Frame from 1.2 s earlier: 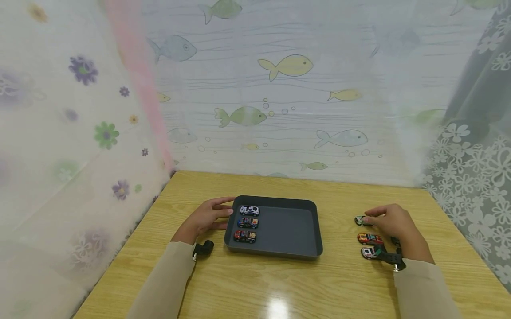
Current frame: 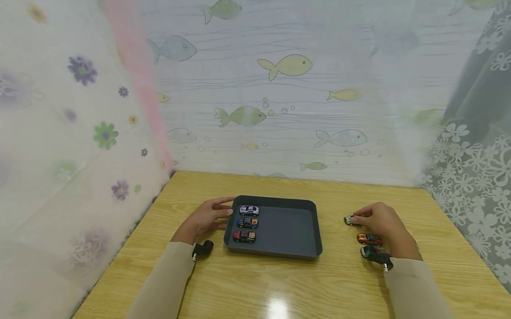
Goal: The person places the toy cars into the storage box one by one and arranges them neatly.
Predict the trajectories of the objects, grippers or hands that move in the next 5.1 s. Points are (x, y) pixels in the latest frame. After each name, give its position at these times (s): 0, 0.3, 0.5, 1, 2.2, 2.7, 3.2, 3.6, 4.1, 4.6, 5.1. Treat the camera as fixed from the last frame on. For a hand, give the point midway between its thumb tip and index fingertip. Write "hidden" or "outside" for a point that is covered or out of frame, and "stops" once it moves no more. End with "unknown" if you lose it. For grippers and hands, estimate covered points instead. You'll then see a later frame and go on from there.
green toy car: (354, 221) (354, 221) (354, 221) (348, 220) (334, 209) (321, 206) (310, 205) (303, 206) (293, 210) (285, 211) (279, 212)
right hand: (350, 218) (350, 218) (350, 219) (347, 218) (332, 208) (319, 205) (308, 205) (300, 205) (289, 209) (281, 209) (275, 211)

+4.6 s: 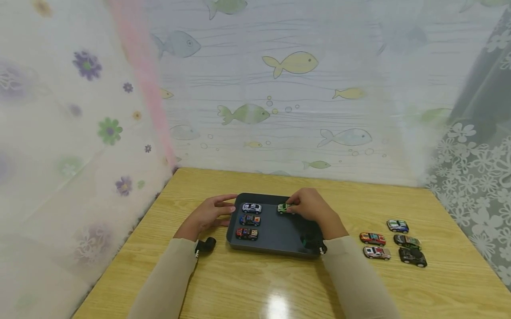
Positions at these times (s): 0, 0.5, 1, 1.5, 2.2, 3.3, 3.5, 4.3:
right hand: (283, 208) (278, 209) (275, 209) (276, 209) (277, 206) (316, 208) (329, 208) (370, 224)

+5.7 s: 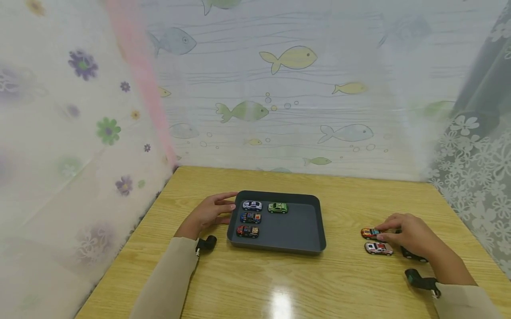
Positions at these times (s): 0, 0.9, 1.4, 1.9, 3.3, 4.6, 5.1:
red and orange toy car: (373, 234) (370, 234) (365, 233) (359, 233) (336, 217) (296, 211) (285, 214)
right hand: (372, 234) (368, 234) (363, 234) (357, 233) (336, 219) (296, 213) (284, 215)

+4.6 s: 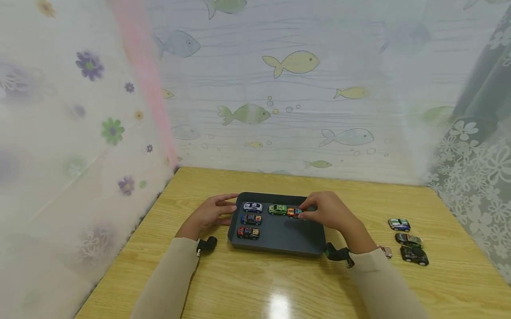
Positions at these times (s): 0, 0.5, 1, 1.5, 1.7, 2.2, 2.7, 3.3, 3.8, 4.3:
red and orange toy car: (297, 213) (286, 216) (278, 217) (277, 220) stops
right hand: (296, 215) (285, 216) (277, 218) (276, 220) (275, 221) (275, 222) (280, 216) (315, 219) (350, 226) (375, 238)

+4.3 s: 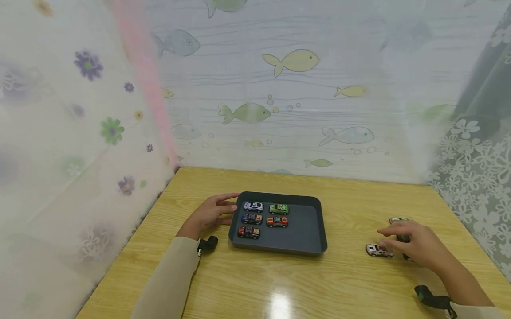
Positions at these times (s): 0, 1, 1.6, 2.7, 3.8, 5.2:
white and red toy car: (379, 251) (379, 250) (374, 250) (363, 249) (344, 246) (318, 222)
right hand: (376, 237) (377, 251) (372, 251) (361, 249) (343, 247) (318, 226)

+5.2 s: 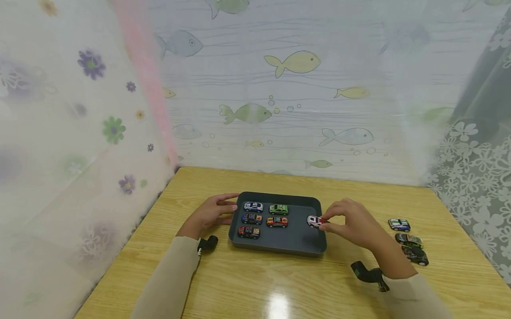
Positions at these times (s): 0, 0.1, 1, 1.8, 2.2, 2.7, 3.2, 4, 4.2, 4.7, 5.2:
white and red toy car: (318, 222) (315, 221) (291, 226) (278, 233) stops
right hand: (318, 227) (315, 226) (290, 229) (276, 234) (275, 235) (275, 235) (279, 224) (354, 198) (379, 199) (405, 212) (399, 219)

